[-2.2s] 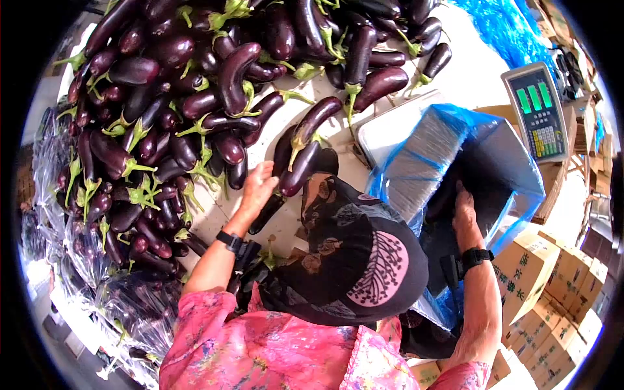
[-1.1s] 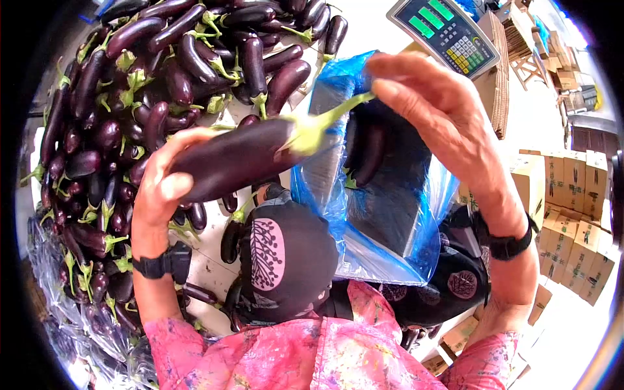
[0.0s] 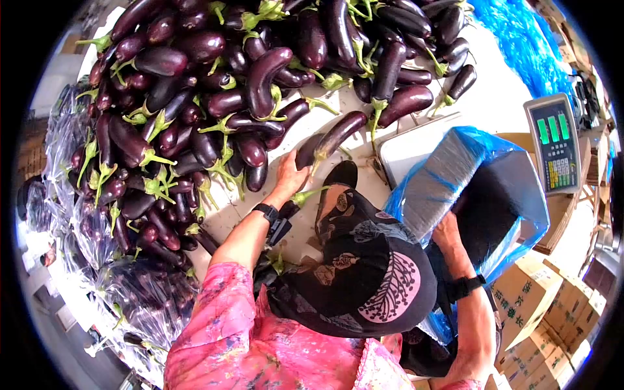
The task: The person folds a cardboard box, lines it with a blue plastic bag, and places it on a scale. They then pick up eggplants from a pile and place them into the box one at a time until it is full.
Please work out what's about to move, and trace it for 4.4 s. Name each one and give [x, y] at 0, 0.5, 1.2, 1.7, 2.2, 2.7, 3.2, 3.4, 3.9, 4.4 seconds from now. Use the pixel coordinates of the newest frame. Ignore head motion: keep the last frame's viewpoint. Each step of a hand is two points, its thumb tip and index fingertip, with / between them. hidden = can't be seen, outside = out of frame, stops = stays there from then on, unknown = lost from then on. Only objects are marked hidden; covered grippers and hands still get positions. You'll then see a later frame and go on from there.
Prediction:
long purple eggplant: [286, 120] [289, 107] [434, 138] [445, 249] [437, 239] [434, 243] stops
plump purple eggplant with bent stem: [226, 101] [226, 101] [226, 101] [226, 101] [228, 104] [238, 111] [226, 133] [242, 141] [316, 147] [537, 247]
left hand: [308, 168]/[295, 150] [297, 115]/[295, 99] [477, 149]/[450, 79] [364, 177]/[370, 168] [254, 122]/[243, 103] [242, 126]/[228, 100] [201, 134]/[230, 128] [212, 151]/[257, 133] [274, 151]/[333, 144] [531, 208]/[494, 189]
right hand: [420, 217]/[423, 205] [422, 223]/[429, 208] [477, 230]/[513, 166] [440, 242]/[446, 234] [418, 242]/[429, 231] [418, 244]/[428, 238] [425, 250]/[440, 250] [428, 249]/[444, 247] [454, 253]/[463, 244] [557, 236]/[529, 194]

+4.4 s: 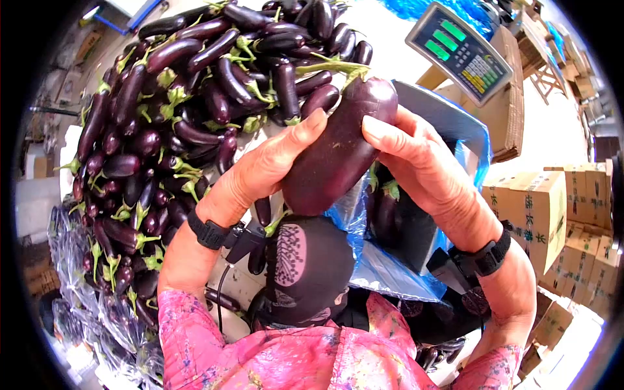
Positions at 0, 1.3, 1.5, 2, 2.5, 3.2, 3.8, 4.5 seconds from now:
plump purple eggplant with bent stem: [339, 146] [399, 175] [378, 169] [221, 208] [225, 225] [250, 229] [250, 229] [236, 232]
curved purple eggplant: [227, 151] [227, 151] [227, 151] [227, 151] [227, 151] [212, 125] [235, 239] hidden
left hand: [325, 123]/[354, 131] [414, 158]/[395, 138] [376, 131]/[365, 124] [236, 196]/[229, 179] [243, 223]/[228, 205] [216, 129]/[213, 120] [232, 259]/[227, 235] [251, 250]/[245, 239]
right hand: [374, 120]/[343, 112] [435, 116]/[408, 116] [429, 136]/[409, 134] [394, 195]/[388, 192] [377, 208]/[377, 199] [429, 162]/[433, 155] [420, 196]/[418, 182] [397, 212]/[392, 196]

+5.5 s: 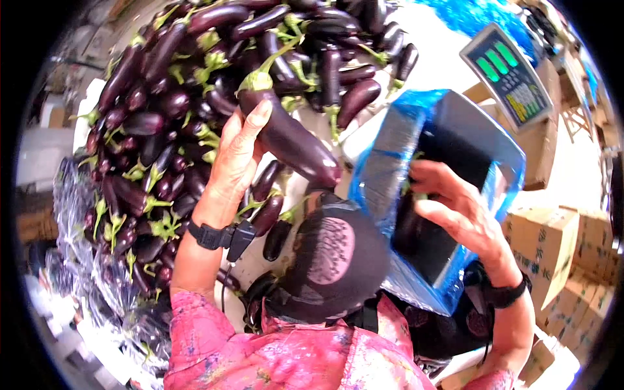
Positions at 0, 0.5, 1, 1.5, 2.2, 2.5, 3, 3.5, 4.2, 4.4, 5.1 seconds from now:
slightly curved purple eggplant: [290, 138] [495, 201] [486, 194] [465, 198] [451, 204] [427, 213] hidden hidden hidden hidden hidden
slender dark eggplant: [265, 180] [265, 180] [265, 180] [265, 180] [265, 180] [265, 180] [265, 180] [268, 174] [248, 184] [248, 187] [254, 256]
left hand: [263, 102]/[271, 93] [440, 186]/[502, 160] [493, 220]/[477, 180] [466, 219]/[452, 174] [476, 209]/[446, 188] [453, 215]/[440, 194] [480, 135]/[466, 121] [270, 187]/[259, 175] [237, 183]/[255, 175] [238, 189]/[255, 172] [251, 266]/[250, 246]
right hand: [418, 208]/[413, 167] [537, 174]/[485, 187] [527, 190]/[495, 171] [507, 180]/[476, 172] [514, 178]/[494, 171] [504, 179]/[498, 173] [449, 215]/[456, 198] [450, 219]/[451, 185] [418, 221]/[416, 198] [411, 223]/[410, 201] [428, 219]/[426, 204]

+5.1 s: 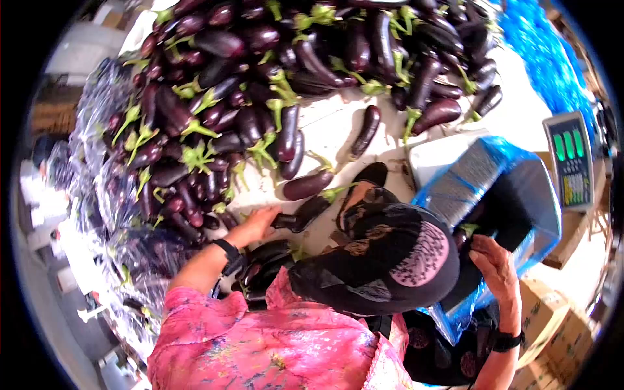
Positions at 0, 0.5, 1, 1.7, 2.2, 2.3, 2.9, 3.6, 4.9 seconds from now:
slender dark eggplant: [281, 221] [270, 236] stops
thick dark eggplant: [249, 127] [249, 127] [254, 126] [504, 262] [469, 257] [483, 256] hidden hidden hidden
left hand: [273, 230]/[280, 209] [261, 178]/[245, 164] [243, 142]/[253, 133] [471, 160]/[492, 125] [263, 174]/[268, 167] [278, 175]/[282, 168] [323, 189]/[327, 181] [317, 170]/[320, 163] outside/[292, 2]
right hand: [474, 254]/[475, 239] [456, 259]/[452, 245] [470, 251]/[467, 235] [518, 253]/[508, 225] [470, 247]/[482, 226] [476, 256]/[496, 228] [477, 213]/[476, 196] [475, 209]/[488, 200] [482, 212]/[484, 209]

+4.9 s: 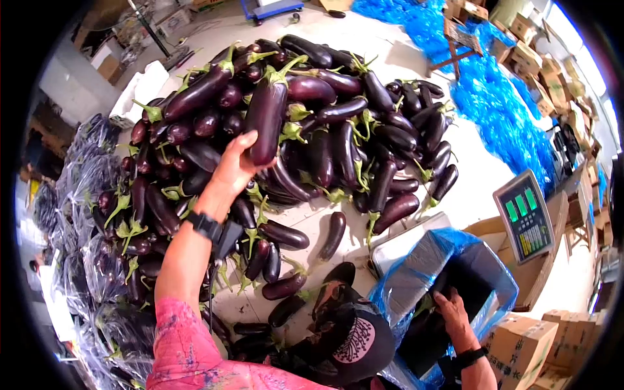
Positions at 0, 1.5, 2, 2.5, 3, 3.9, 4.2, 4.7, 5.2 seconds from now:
large purple eggplant: [266, 118] hidden hidden hidden hidden [450, 301] [454, 304] stops
stout dark eggplant: [201, 155] [201, 155] [200, 153] [266, 209] [423, 289] [399, 345] [400, 347] [414, 348] [421, 347]
left hand: [252, 134]/[266, 131] [427, 307]/[429, 305] [218, 156]/[196, 158] [259, 219]/[273, 208] [440, 304]/[436, 277] [415, 361]/[409, 331] [415, 363]/[416, 335] [437, 350]/[430, 324] [428, 356]/[420, 329]
right hand: [438, 293]/[443, 287] [443, 294]/[455, 291] [447, 297]/[468, 283] [446, 305]/[444, 300] [463, 320]/[458, 309] [436, 349]/[440, 344] [441, 348]/[443, 346] [458, 340]/[459, 328] [447, 344]/[453, 331]

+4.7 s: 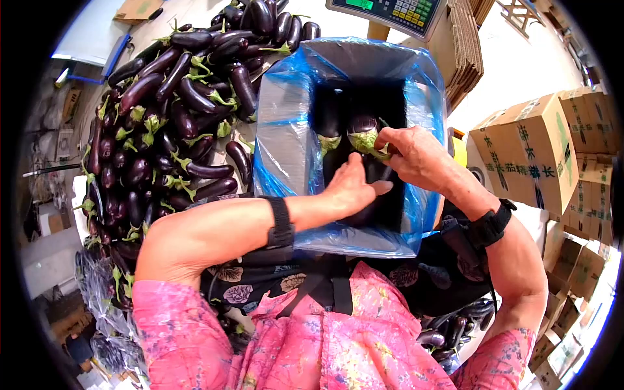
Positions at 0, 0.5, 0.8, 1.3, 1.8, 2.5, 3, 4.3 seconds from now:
large purple eggplant: [363, 128] [363, 125] [365, 120] [371, 112] [370, 114] [367, 126] [365, 128] [370, 114]
stout dark eggplant: [363, 200] [378, 195] [381, 187] [371, 193] [370, 195] [367, 202] hidden hidden
left hand: [388, 187]/[361, 164] [390, 200]/[364, 176] [387, 200]/[360, 177] [383, 202]/[353, 183] [382, 198]/[350, 186] [384, 200]/[357, 201] [335, 156]/[350, 110] [365, 154]/[377, 138]
right hand: [393, 158]/[383, 144] [387, 173]/[384, 152] [396, 152]/[393, 140] [402, 125]/[405, 121] [394, 124]/[396, 123] [387, 160]/[390, 151] [368, 144]/[384, 142] [392, 203]/[380, 189]

